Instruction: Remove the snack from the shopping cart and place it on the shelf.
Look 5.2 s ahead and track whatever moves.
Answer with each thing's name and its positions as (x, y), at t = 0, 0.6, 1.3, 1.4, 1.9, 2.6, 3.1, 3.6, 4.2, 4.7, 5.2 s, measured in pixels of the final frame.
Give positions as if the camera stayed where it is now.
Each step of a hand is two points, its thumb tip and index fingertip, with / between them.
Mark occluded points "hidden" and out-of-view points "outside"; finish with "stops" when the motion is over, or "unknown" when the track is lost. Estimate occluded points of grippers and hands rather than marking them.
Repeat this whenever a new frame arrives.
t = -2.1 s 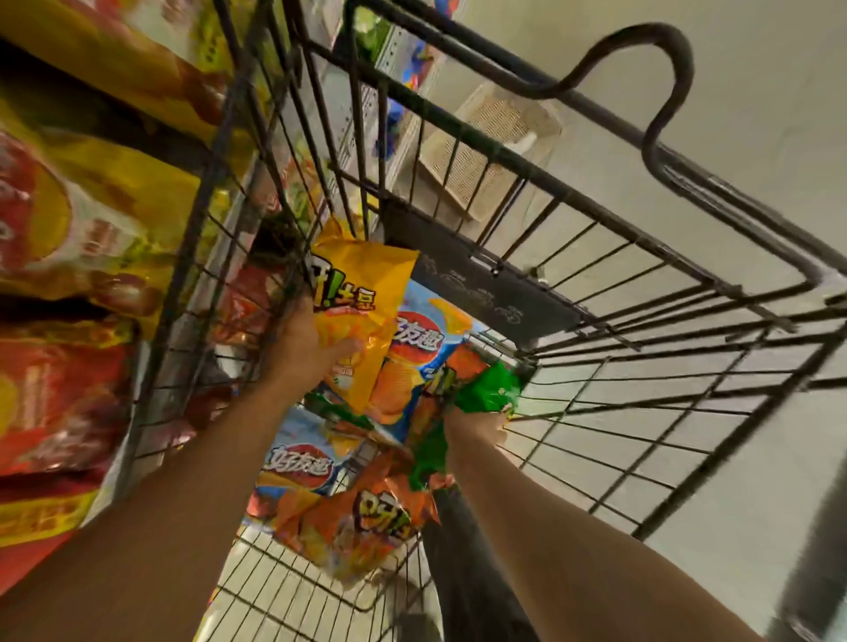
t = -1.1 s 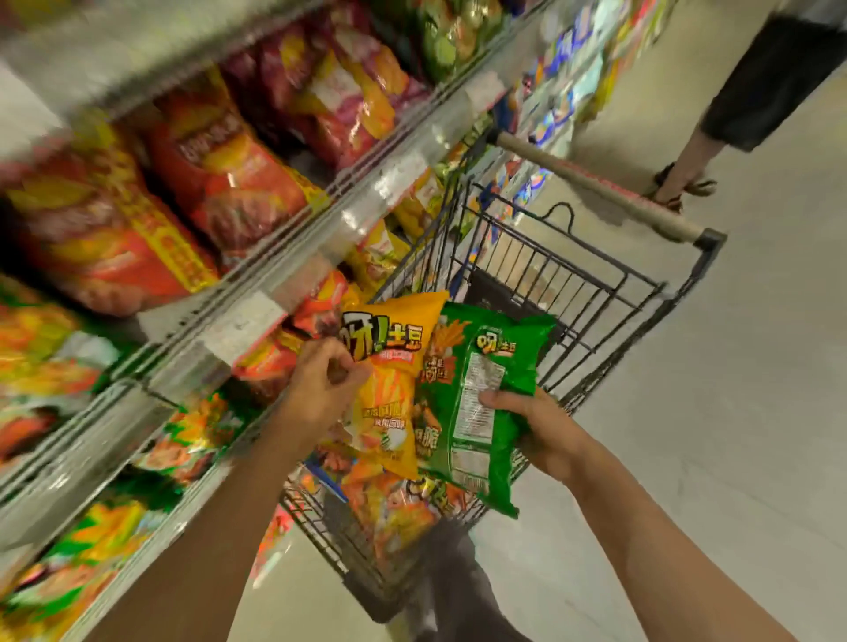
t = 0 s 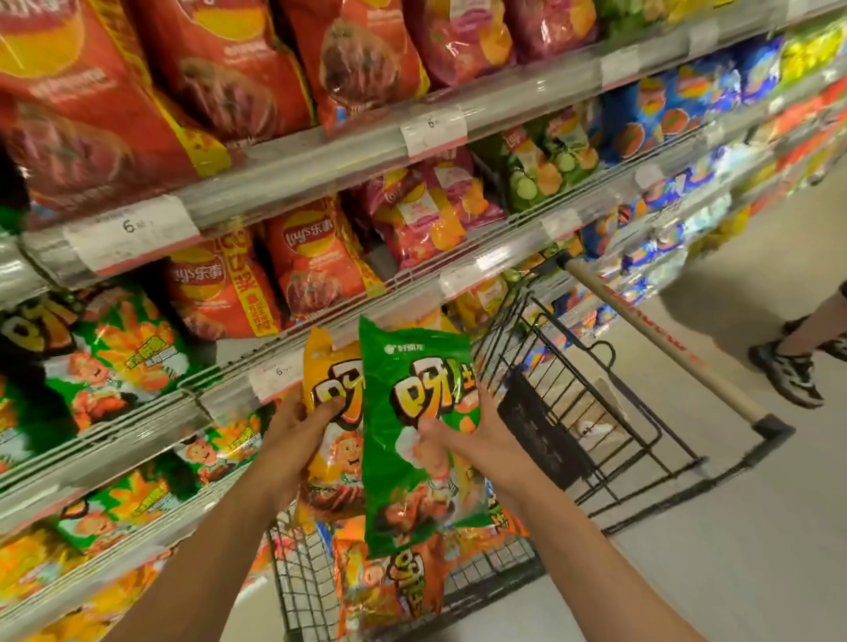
yellow potato snack bag: (341, 426) (237, 464) outside outside outside hidden hidden outside hidden hidden hidden
green potato snack bag: (421, 430) (337, 448) outside outside hidden hidden outside outside outside outside outside
left hand: (338, 397)/(331, 381) (186, 457)/(183, 437) outside unknown
right hand: (422, 417)/(466, 369) (322, 469)/(333, 442) outside outside unknown

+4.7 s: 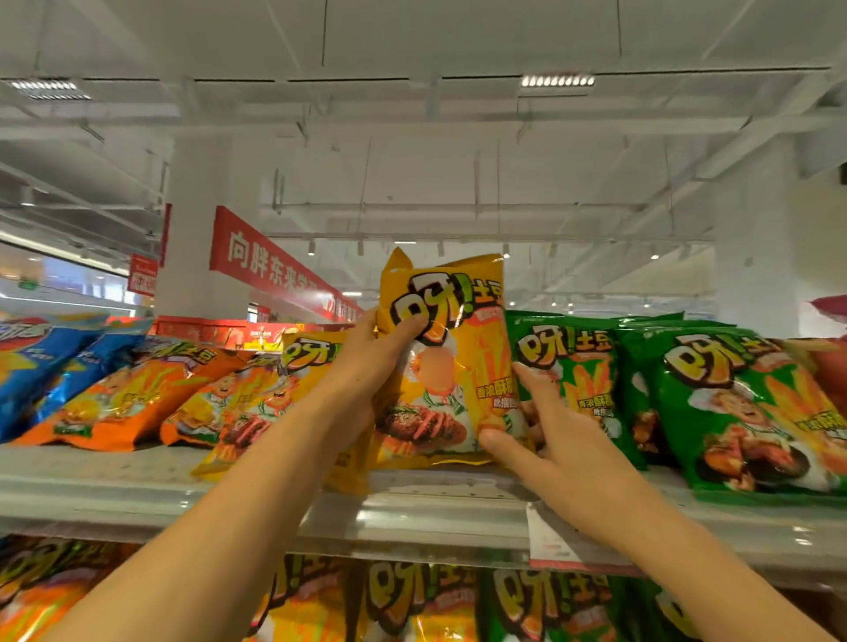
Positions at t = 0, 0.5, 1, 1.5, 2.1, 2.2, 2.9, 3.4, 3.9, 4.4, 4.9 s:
yellow potato snack bag: (447, 364) (464, 390) (503, 374) (477, 392) (469, 395) (466, 395) (463, 399) (463, 399) hidden hidden hidden
left hand: (424, 316)/(413, 308) (391, 347)/(374, 303) (368, 374)/(370, 332) (417, 415)/(418, 358) (382, 471)/(371, 386) (376, 480)/(361, 384) (409, 483)/(395, 396) outside unknown
right hand: (478, 429)/(508, 351) (492, 418)/(516, 352) (515, 410)/(534, 342) (464, 443)/(474, 375) (456, 438)/(468, 368) (445, 451)/(453, 376) (477, 441)/(477, 385) outside unknown

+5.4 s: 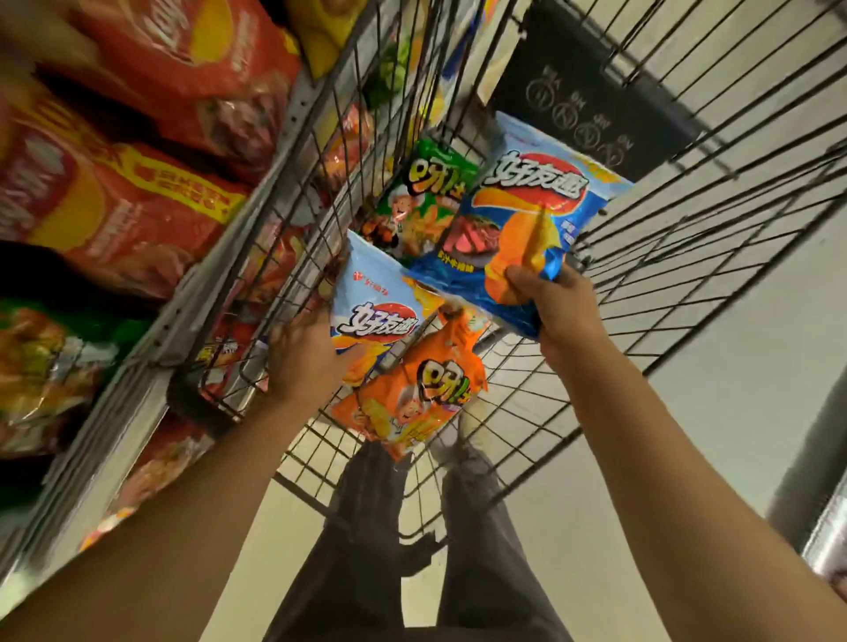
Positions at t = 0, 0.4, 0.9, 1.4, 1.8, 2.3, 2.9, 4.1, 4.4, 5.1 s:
blue chip bag: (519, 222) (840, 19) (713, 353) hidden hidden hidden hidden hidden hidden hidden
blue chip bag: (375, 324) (396, 278) outside hidden hidden hidden hidden hidden hidden hidden
left hand: (364, 347)/(328, 320) (421, 319)/(362, 339) outside unknown
right hand: (508, 274)/(510, 264) (805, 186)/(811, 151) (771, 502)/(808, 509) unknown

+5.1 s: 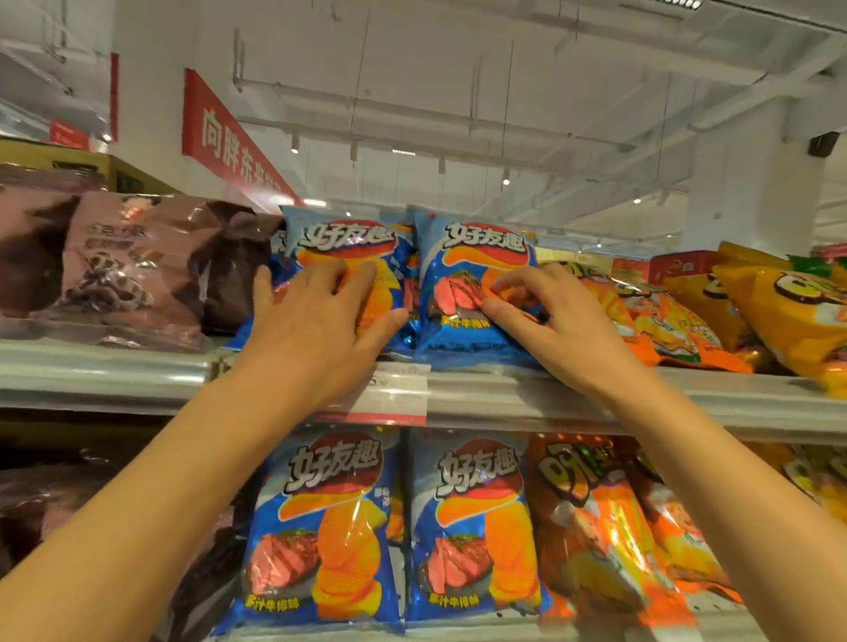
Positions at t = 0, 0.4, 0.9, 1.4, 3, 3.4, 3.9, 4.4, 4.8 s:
blue chip bag: (479, 285) (410, 281) stops
blue chip bag: (344, 281) (269, 270) stops
left hand: (405, 306)/(378, 262) (703, 359)/(663, 261) outside outside outside outside outside outside outside
right hand: (487, 305)/(490, 288) (747, 366)/(750, 310) outside outside outside outside outside outside outside

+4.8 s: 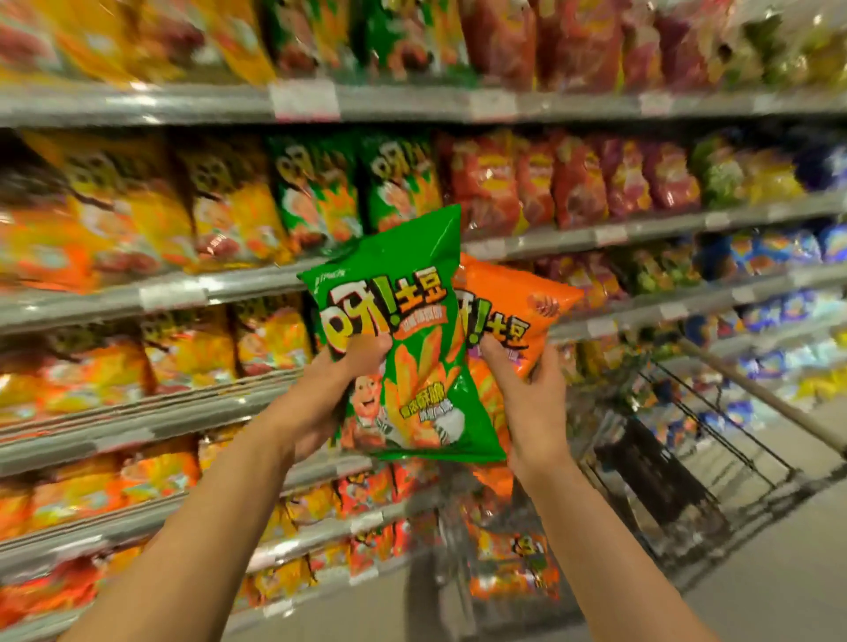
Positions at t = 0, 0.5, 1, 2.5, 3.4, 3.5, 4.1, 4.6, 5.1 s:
green potato snack bag: (401, 344) (271, 186) outside (325, 26) outside outside outside stops
orange potato snack bag: (500, 357) (405, 225) (404, 42) outside (417, 4) (414, 6) (361, 6) outside outside
left hand: (390, 344)/(393, 326) (276, 185)/(283, 178) outside outside (355, 42)/(346, 1) (347, 32)/outside (259, 40)/outside (116, 31)/outside outside
right hand: (478, 341)/(499, 328) (382, 215)/(419, 176) (408, 13)/outside outside outside outside outside outside outside

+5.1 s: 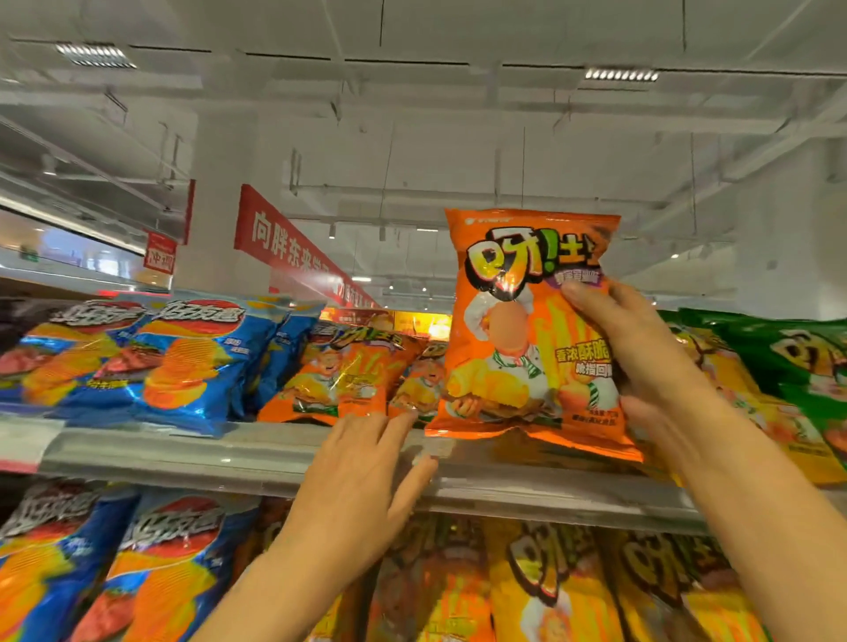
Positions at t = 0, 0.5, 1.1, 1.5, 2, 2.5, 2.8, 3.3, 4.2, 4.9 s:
orange potato snack bag: (529, 328) (443, 339) (438, 363) (434, 375) (446, 387) (446, 388) (429, 387) (435, 388) hidden hidden
left hand: (435, 453)/(419, 400) (388, 442)/(348, 360) (406, 459)/(392, 437) (407, 459)/(395, 420) (457, 426)/(440, 388) (464, 435)/(453, 406) (516, 451)/(503, 394) (529, 456)/(500, 415) outside unknown
right hand: (560, 286)/(562, 276) (464, 302)/(482, 295) (365, 387)/(372, 350) (388, 407)/(385, 394) (425, 334)/(454, 307) (432, 350)/(448, 327) (502, 362)/(510, 333) (523, 412)/(554, 357) outside unknown

